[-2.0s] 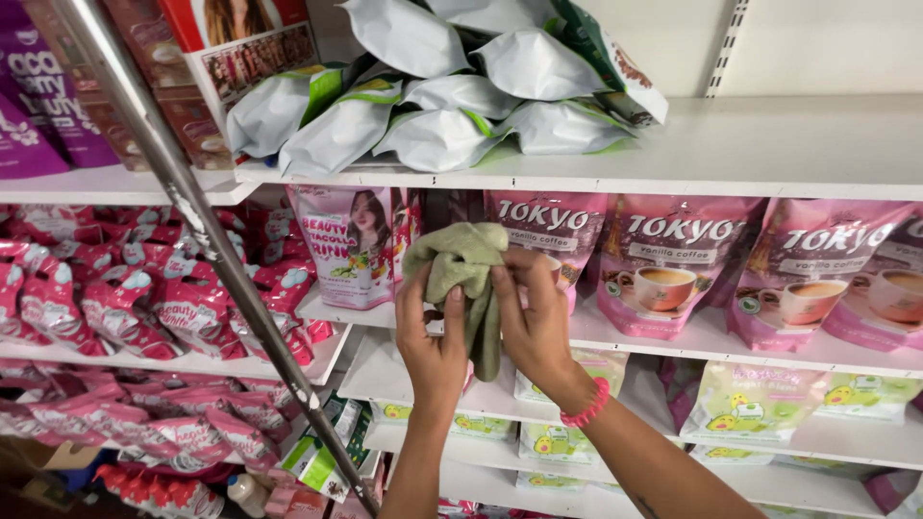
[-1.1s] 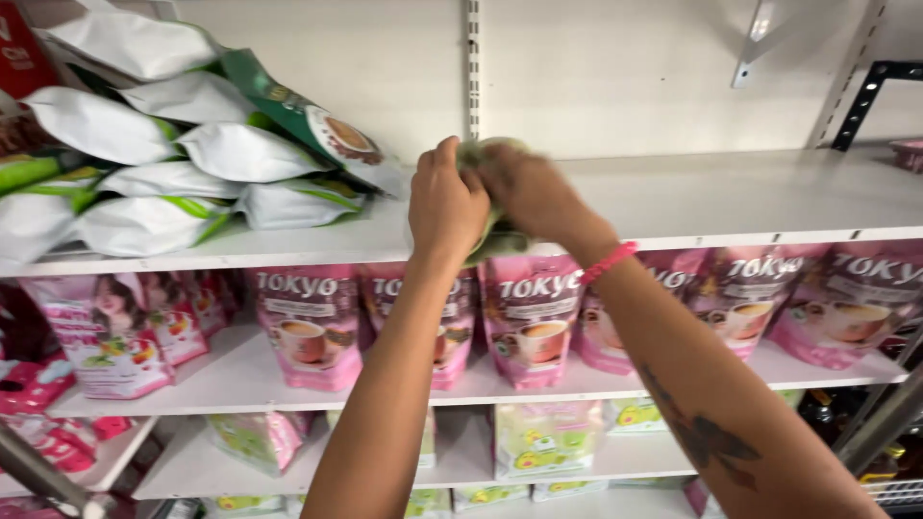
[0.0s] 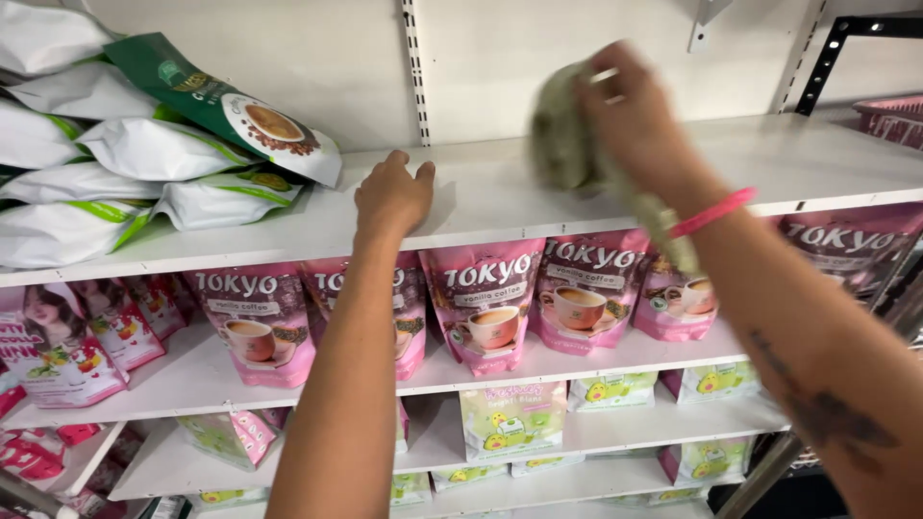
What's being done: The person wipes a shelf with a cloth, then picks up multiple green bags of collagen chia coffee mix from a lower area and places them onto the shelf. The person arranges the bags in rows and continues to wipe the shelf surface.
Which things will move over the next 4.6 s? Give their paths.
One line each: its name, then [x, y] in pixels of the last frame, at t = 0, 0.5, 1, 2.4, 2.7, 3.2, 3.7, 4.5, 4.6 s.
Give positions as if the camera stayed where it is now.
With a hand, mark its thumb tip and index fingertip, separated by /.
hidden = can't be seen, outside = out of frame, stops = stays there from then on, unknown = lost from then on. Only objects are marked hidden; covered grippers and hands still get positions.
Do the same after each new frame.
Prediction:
light green cloth: [574, 137] [506, 181] [605, 159] [653, 150] [461, 188] [536, 142] [767, 126] [527, 190] [610, 176]
left hand: [429, 169]/[403, 160] [433, 173]/[418, 173] [435, 187]/[420, 179] [409, 164]/[391, 169] [411, 155]/[380, 151] [433, 189]/[401, 183] [443, 192]/[407, 186] [438, 169]/[419, 188] [437, 169]/[416, 192]
right hand: [581, 83]/[589, 73] [473, 204]/[485, 174] [553, 164]/[575, 149] [609, 173]/[617, 147] [416, 219]/[418, 193] [518, 165]/[518, 137] [748, 146]/[759, 127] [526, 209]/[521, 179] [615, 201]/[601, 182]

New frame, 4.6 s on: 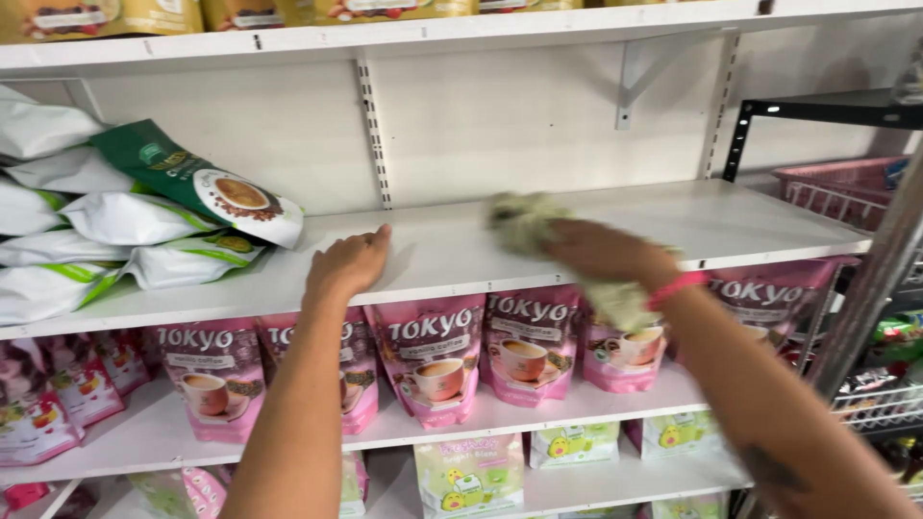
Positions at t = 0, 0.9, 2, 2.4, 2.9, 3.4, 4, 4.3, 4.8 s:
light green cloth: [548, 234] [411, 251] [702, 180] [719, 181] [594, 184] [711, 176] [722, 189] [640, 215] [347, 258]
left hand: [386, 229]/[371, 250] [336, 205]/[318, 203] [393, 243]/[363, 233] [523, 219]/[494, 211] [569, 214]/[546, 207] [564, 218]/[538, 209] [554, 213]/[527, 211] [438, 221]/[432, 229] [306, 234]/[312, 231]
right hand: [552, 256]/[542, 238] [393, 277]/[398, 243] [656, 199]/[668, 181] [697, 197]/[705, 180] [591, 204]/[583, 185] [706, 193]/[704, 176] [706, 209]/[718, 190] [619, 229]/[637, 212] [318, 298]/[327, 266]

